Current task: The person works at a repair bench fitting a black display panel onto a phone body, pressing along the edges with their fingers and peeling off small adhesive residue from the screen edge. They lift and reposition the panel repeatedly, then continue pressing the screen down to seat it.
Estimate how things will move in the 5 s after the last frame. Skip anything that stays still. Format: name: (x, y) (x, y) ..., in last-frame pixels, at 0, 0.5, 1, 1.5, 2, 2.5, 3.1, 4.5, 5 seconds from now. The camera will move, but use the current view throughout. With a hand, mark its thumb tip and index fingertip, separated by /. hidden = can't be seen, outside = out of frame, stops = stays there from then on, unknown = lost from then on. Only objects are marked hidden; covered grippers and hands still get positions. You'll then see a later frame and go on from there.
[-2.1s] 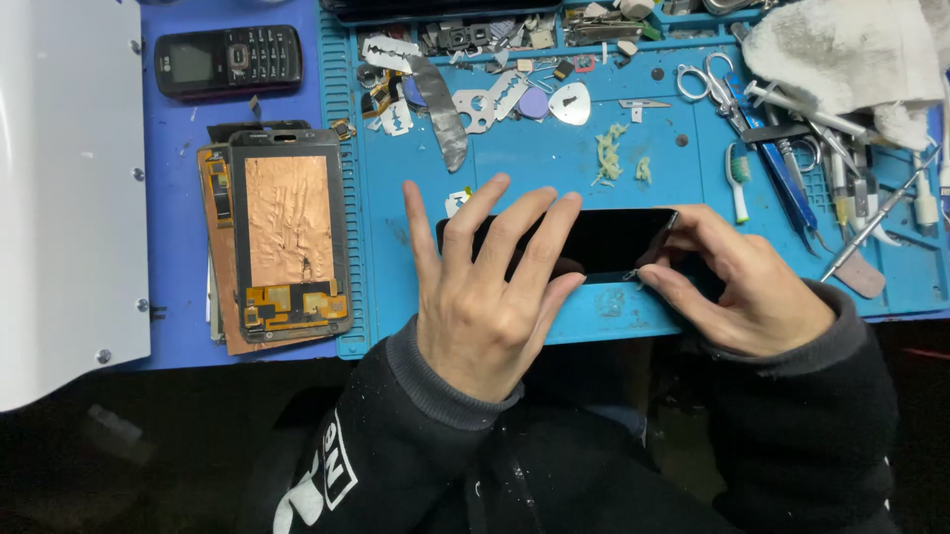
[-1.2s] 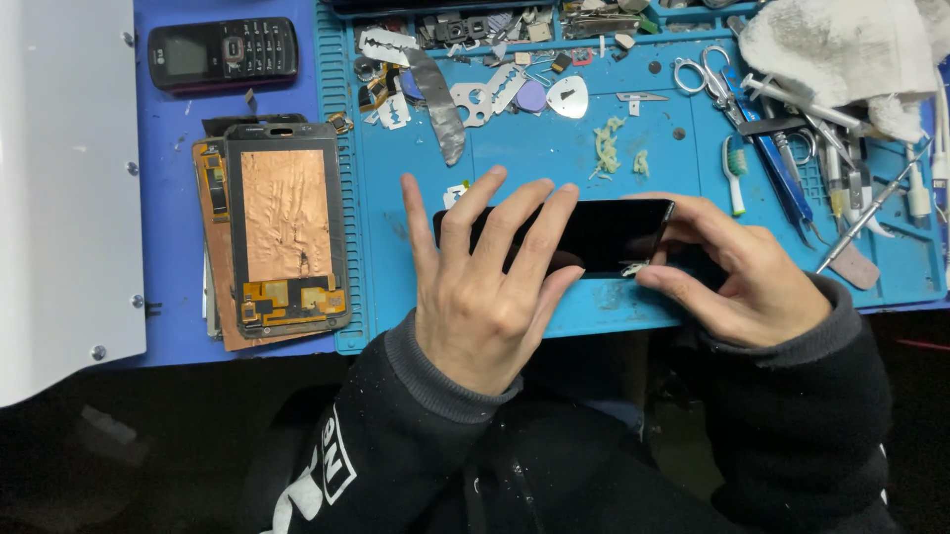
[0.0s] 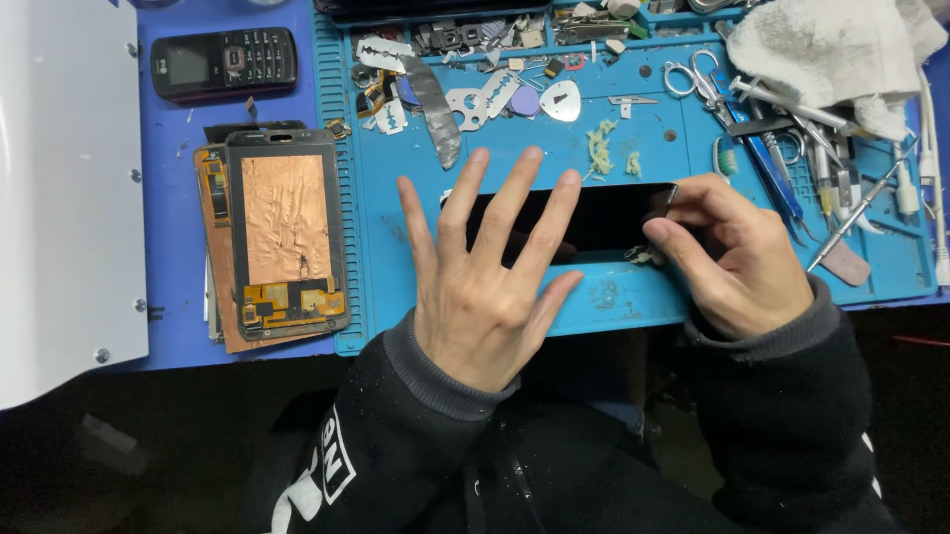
left hand: (576, 274)/(575, 179) (548, 256)/(568, 171) stops
right hand: (654, 235)/(655, 207) (637, 243)/(654, 203) (644, 262)/(644, 189) (634, 259)/(643, 191) (627, 258)/(646, 188) (618, 257)/(648, 182) (623, 258)/(643, 181) stops

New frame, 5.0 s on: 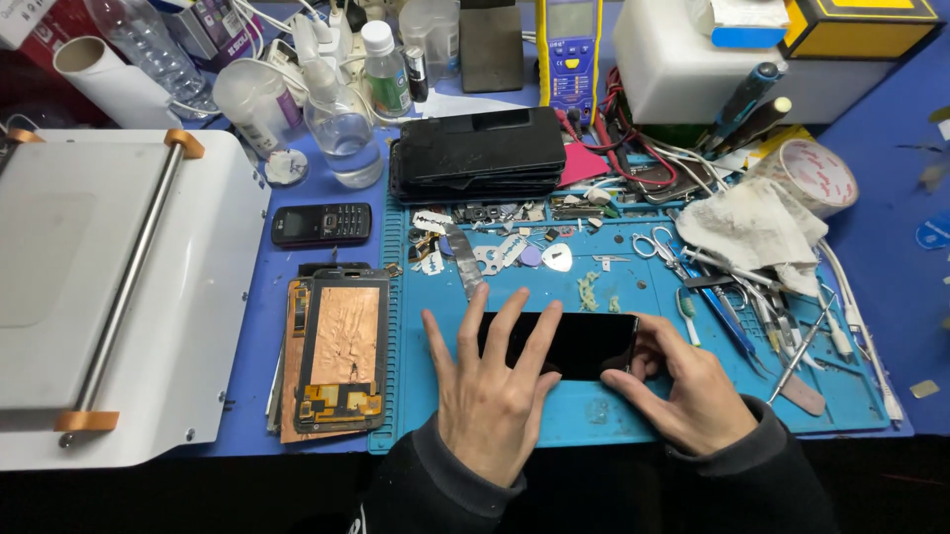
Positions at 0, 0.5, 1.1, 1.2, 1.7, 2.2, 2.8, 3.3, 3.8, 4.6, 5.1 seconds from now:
right hand: (611, 382)/(621, 322) (610, 396)/(617, 319) (625, 386)/(621, 322) (621, 383)/(619, 319) (626, 377)/(621, 325) (629, 373)/(625, 328) (627, 371)/(624, 327) (628, 381)/(622, 321) (624, 382)/(623, 326) stops

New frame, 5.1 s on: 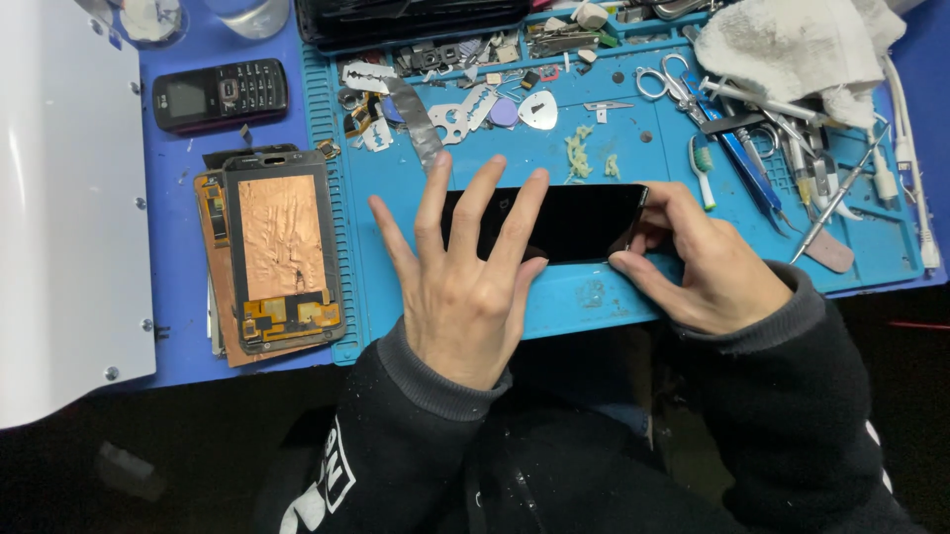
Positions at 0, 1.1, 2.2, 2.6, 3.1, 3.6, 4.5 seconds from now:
small wad of adhesive residue: hidden hidden hidden hidden (636, 255) (624, 255) (603, 254)
left hand: (533, 266)/(542, 176) (535, 266)/(542, 177) (532, 265)/(539, 178) (533, 266)/(539, 177) (561, 274)/(518, 172) (551, 270)/(518, 169) (551, 270)/(514, 170)
right hand: (619, 265)/(622, 200) (613, 267)/(623, 200) (632, 281)/(619, 203) (617, 279)/(617, 198) (656, 219)/(634, 178) (634, 251)/(617, 198) (639, 247)/(616, 190)

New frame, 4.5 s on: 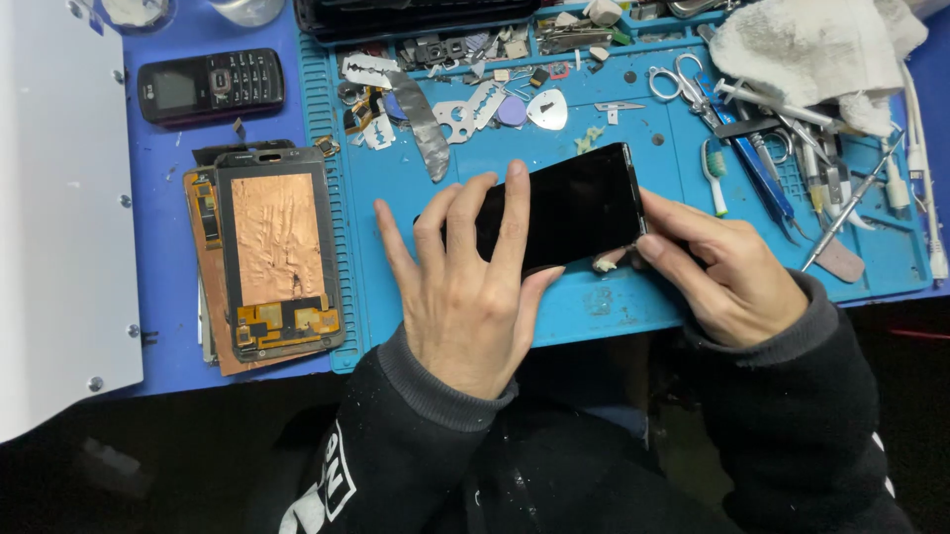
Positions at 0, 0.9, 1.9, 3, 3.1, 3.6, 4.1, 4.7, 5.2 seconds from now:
right hand: (646, 251)/(623, 192) (627, 250)/(622, 190) (656, 241)/(632, 193) (647, 251)/(625, 194) (648, 250)/(625, 194) (641, 252)/(625, 199) (643, 244)/(625, 197) (622, 299)/(619, 201) (632, 269)/(622, 203)

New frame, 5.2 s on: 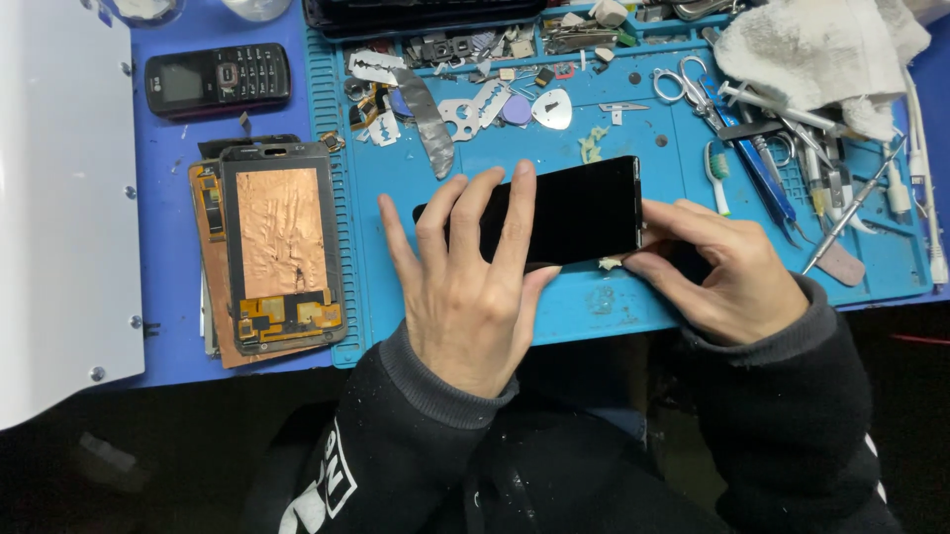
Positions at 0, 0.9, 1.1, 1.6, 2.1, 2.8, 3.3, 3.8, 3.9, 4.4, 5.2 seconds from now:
black phone display panel: (534, 218) (539, 200) (519, 190) (475, 283) (461, 303) (537, 301) (575, 319) (581, 350) (572, 365) (585, 261) (567, 286)
left hand: (549, 273)/(528, 168) (550, 261)/(495, 157) (549, 247)/(462, 159) (493, 361)/(404, 235) (521, 351)/(440, 262) (536, 346)/(526, 266) (493, 395)/(540, 296) (532, 303)/(554, 277) (524, 316)/(529, 323) (531, 285)/(558, 242) (542, 309)/(644, 204)
right hand: (637, 269)/(627, 203) (669, 219)/(649, 181) (663, 220)/(664, 198) (673, 222)/(650, 190) (655, 232)/(634, 207) (643, 234)/(636, 211) (650, 243)/(638, 230) (652, 231)/(639, 217) (650, 230)/(641, 215) (655, 238)/(652, 203) (671, 221)/(662, 199)

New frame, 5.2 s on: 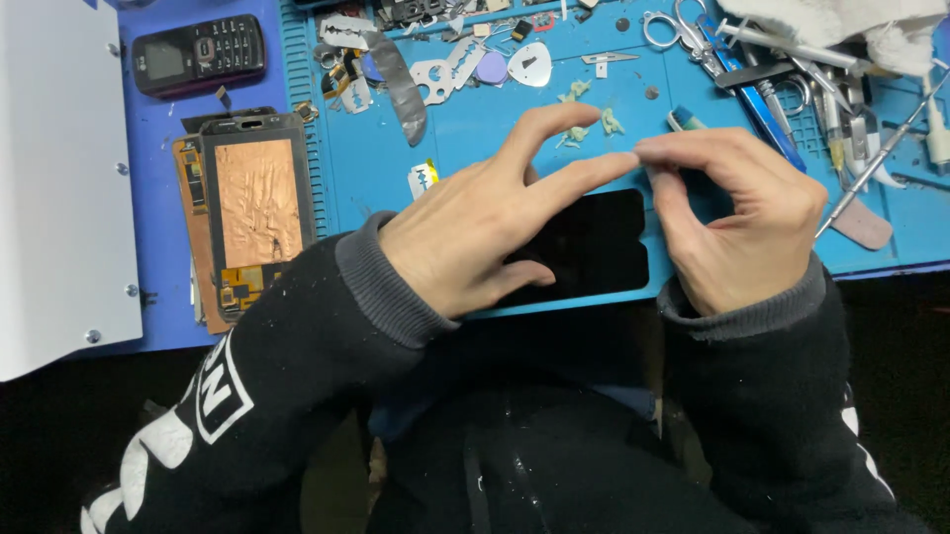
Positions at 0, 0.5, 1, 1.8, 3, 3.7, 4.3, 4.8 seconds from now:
left hand: (523, 275)/(622, 153) (548, 283)/(557, 215) (568, 264)/(585, 208) (570, 249)/(577, 221) (571, 255)/(580, 235) (563, 267)/(584, 221) (573, 266)/(587, 219) (580, 270)/(588, 212)
right hand: (662, 175)/(651, 150) (652, 178)/(651, 146) (669, 234)/(659, 202) (607, 246)/(632, 187) (635, 279)/(636, 226) (641, 277)/(636, 225) (635, 283)/(635, 224) (609, 258)/(614, 194)

